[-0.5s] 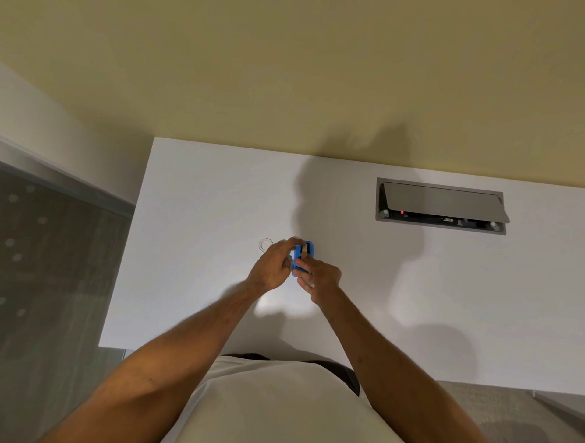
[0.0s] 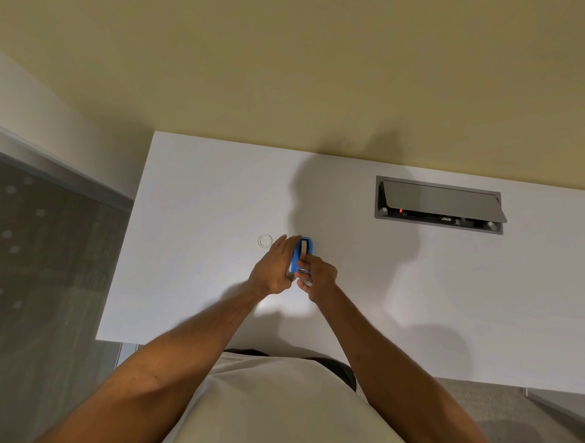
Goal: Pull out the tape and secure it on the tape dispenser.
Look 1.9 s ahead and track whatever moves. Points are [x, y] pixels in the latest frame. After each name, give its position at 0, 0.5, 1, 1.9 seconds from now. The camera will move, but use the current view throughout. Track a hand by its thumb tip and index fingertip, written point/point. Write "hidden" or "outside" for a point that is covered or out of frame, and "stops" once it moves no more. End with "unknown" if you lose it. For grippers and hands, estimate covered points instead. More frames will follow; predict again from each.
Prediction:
right hand: [303, 260]/[300, 262] [299, 272]/[298, 276] [301, 276]/[299, 280] [302, 271]/[301, 277]

